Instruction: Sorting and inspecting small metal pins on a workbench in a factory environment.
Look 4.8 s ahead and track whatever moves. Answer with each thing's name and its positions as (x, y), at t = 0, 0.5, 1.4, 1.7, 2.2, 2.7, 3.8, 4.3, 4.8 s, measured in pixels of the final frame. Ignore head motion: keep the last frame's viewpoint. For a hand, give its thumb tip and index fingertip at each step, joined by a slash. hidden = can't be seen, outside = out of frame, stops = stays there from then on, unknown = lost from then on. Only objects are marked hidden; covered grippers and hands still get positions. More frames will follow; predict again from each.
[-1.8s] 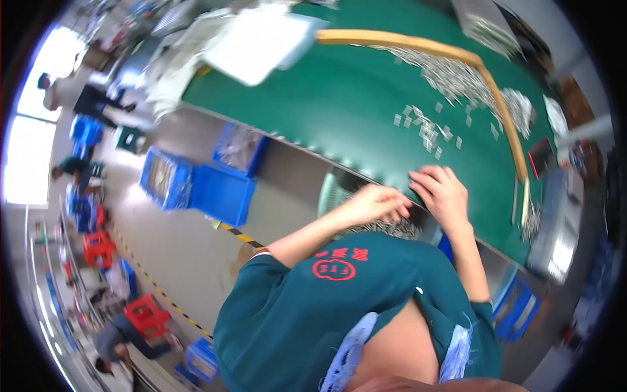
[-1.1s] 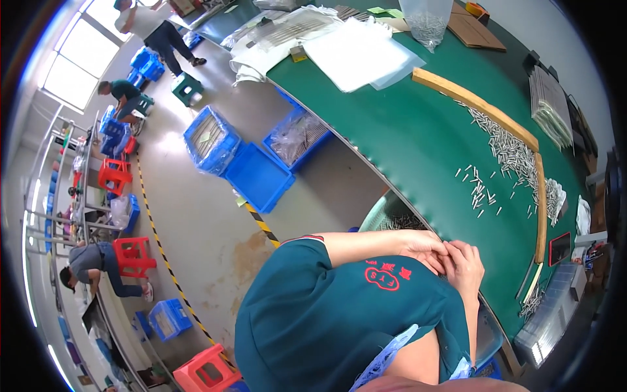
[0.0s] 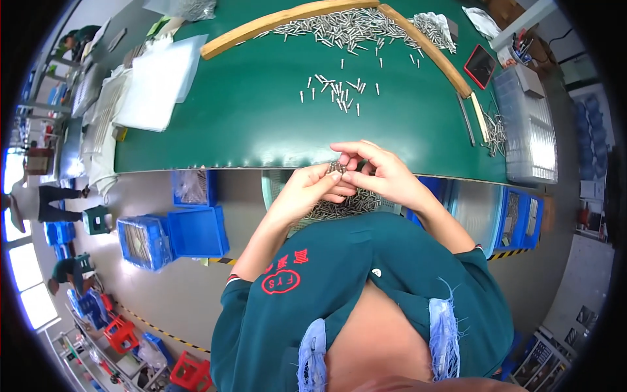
bunch of small metal pins: (337, 169) (339, 172) (340, 174) (340, 175) (344, 181) (366, 156) hidden hidden hidden
bunch of small metal pins: (340, 97) (340, 97) (340, 97) (340, 97) (340, 97) (340, 97) (349, 101) (350, 138) (342, 145)
right hand: (347, 175)/(334, 149) (349, 178)/(332, 156) (346, 186)/(334, 167) (346, 186)/(333, 168) (344, 173)/(339, 169) (366, 142)/(358, 148) (359, 113)/(359, 104) (367, 148)/(366, 141) (353, 145)/(352, 138)

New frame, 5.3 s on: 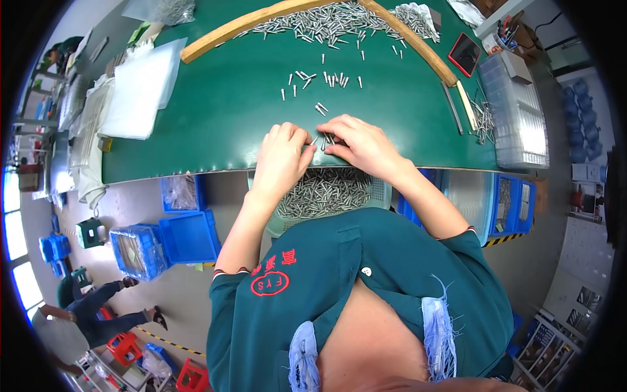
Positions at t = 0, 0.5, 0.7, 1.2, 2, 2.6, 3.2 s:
bunch of small metal pins: (325, 140) (329, 143) (328, 142) (331, 145) (328, 142) (332, 170) (339, 169)
left hand: (309, 147)/(306, 141) (300, 141)/(307, 128) (297, 136)/(297, 127) (324, 117)/(331, 106) (313, 149)/(312, 145) (327, 168)/(343, 170) (338, 172)/(351, 175)
right hand: (330, 148)/(324, 130) (327, 153)/(327, 137) (325, 150)/(326, 138) (332, 148)/(332, 139) (328, 151)/(328, 134) (335, 173)/(329, 162) (349, 173)/(331, 152)

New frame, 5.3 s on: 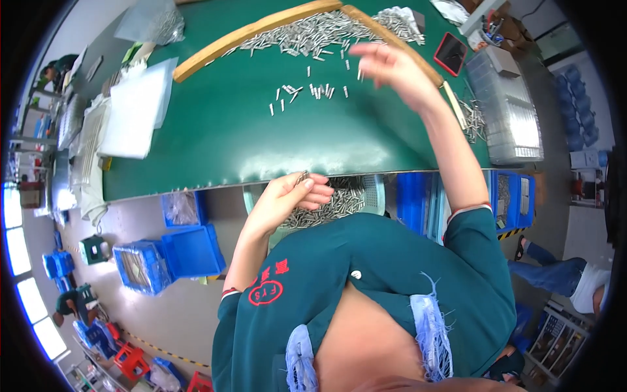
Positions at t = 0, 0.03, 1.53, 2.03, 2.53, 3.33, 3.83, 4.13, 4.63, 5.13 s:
bunch of small metal pins: (303, 177) (304, 176) (314, 179) (322, 177) (343, 150) hidden hidden hidden hidden hidden
bunch of small metal pins: (322, 91) (322, 91) (322, 91) (322, 91) (322, 91) (322, 91) (330, 114) (327, 135) (327, 138) (323, 138)
left hand: (309, 178)/(323, 180) (310, 178)/(324, 180) (317, 181)/(331, 184) (324, 188)/(334, 180) (280, 170)/(293, 159) (295, 126)/(298, 114) (331, 121)/(325, 108) (324, 144)/(324, 125) (321, 147)/(320, 133) (316, 149)/(316, 137)
right hand: (358, 67)/(349, 53) (353, 90)/(341, 73) (322, 182)/(310, 173) (321, 166)/(317, 167) (342, 135)/(334, 144) (353, 108)/(349, 98) (341, 114)/(338, 106) (345, 137)/(343, 130) (341, 139)/(339, 129) (353, 122)/(349, 118)

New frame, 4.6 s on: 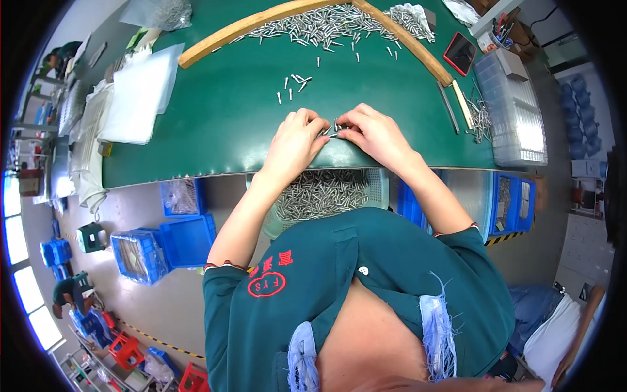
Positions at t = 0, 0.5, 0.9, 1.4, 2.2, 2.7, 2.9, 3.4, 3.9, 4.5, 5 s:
bunch of small metal pins: (333, 130) (329, 131) (332, 128) (321, 126) (318, 135) (321, 142) (323, 143) stops
left hand: (326, 139)/(325, 125) (320, 141)/(321, 129) (323, 135)/(320, 123) (317, 133)/(315, 121) (310, 144)/(311, 130) (314, 153)/(310, 138) (316, 154)/(314, 138) (320, 155)/(313, 142) (314, 159)/(311, 150) (311, 165)/(308, 155) (307, 167)/(309, 160)
right hand: (346, 132)/(345, 122) (358, 115)/(355, 112) (351, 127)/(345, 124) (335, 136)/(334, 127) (330, 139)/(327, 128) (333, 152)/(328, 135) (335, 151)/(332, 136) (333, 151)/(328, 138) (333, 160)/(327, 142) (333, 165)/(327, 140) (338, 164)/(327, 134)

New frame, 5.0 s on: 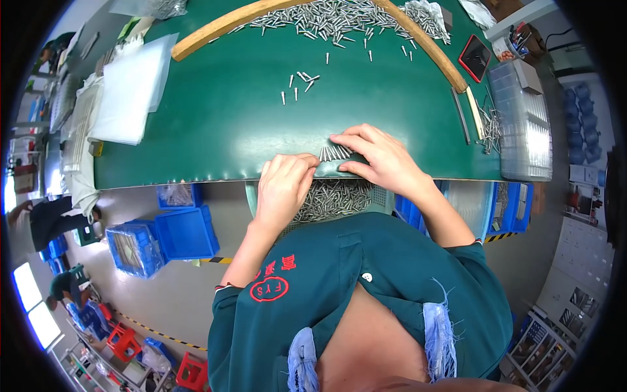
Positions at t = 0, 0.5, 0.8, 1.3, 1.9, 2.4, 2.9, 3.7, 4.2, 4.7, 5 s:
bunch of small metal pins: (334, 153) (341, 162) (344, 174) (342, 179) (336, 180) (332, 182) stops
left hand: (311, 171)/(314, 165) (322, 186)/(338, 185) (336, 184)/(353, 183) (341, 182)/(354, 185) (338, 185)/(349, 176) (337, 185)/(346, 175) (337, 186)/(347, 182) (336, 186)/(346, 182) (334, 184)/(347, 184) stops
right hand: (344, 169)/(334, 138) (341, 170)/(331, 162) (347, 188)/(335, 180) (350, 184)/(334, 162) (345, 184)/(332, 164) (346, 184)/(338, 174) (345, 184)/(334, 164) (345, 182)/(331, 163) (343, 182)/(330, 165) (342, 187)/(330, 166) (346, 178)/(334, 157)

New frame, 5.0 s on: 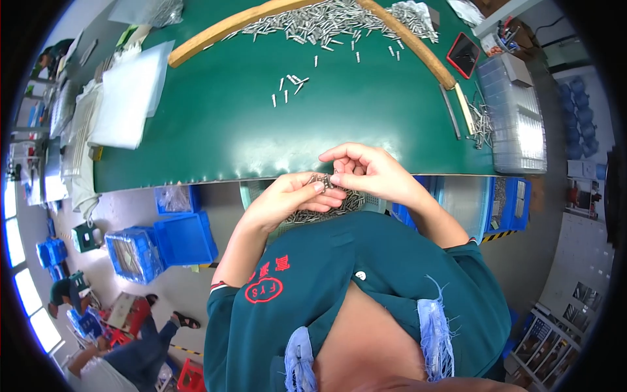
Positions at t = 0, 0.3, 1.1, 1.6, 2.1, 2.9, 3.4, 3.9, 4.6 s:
bunch of small metal pins: (321, 180) (313, 183) (320, 179) (320, 182) (319, 185) (317, 189) (342, 157) (349, 152) hidden
left hand: (322, 180)/(336, 182) (314, 183)/(328, 181) (322, 181)/(336, 180) (325, 186)/(336, 180) (326, 190)/(336, 185) (327, 193)/(337, 186) (324, 192)/(337, 179) (303, 191)/(313, 178) (286, 171)/(293, 156)
right hand: (336, 175)/(324, 156) (409, 37)/(405, 33) (330, 186)/(319, 172) (331, 185)/(324, 174) (332, 189)/(326, 178) (324, 193)/(320, 185) (343, 141)/(332, 152) (349, 137)/(340, 144) (332, 173)/(328, 164)

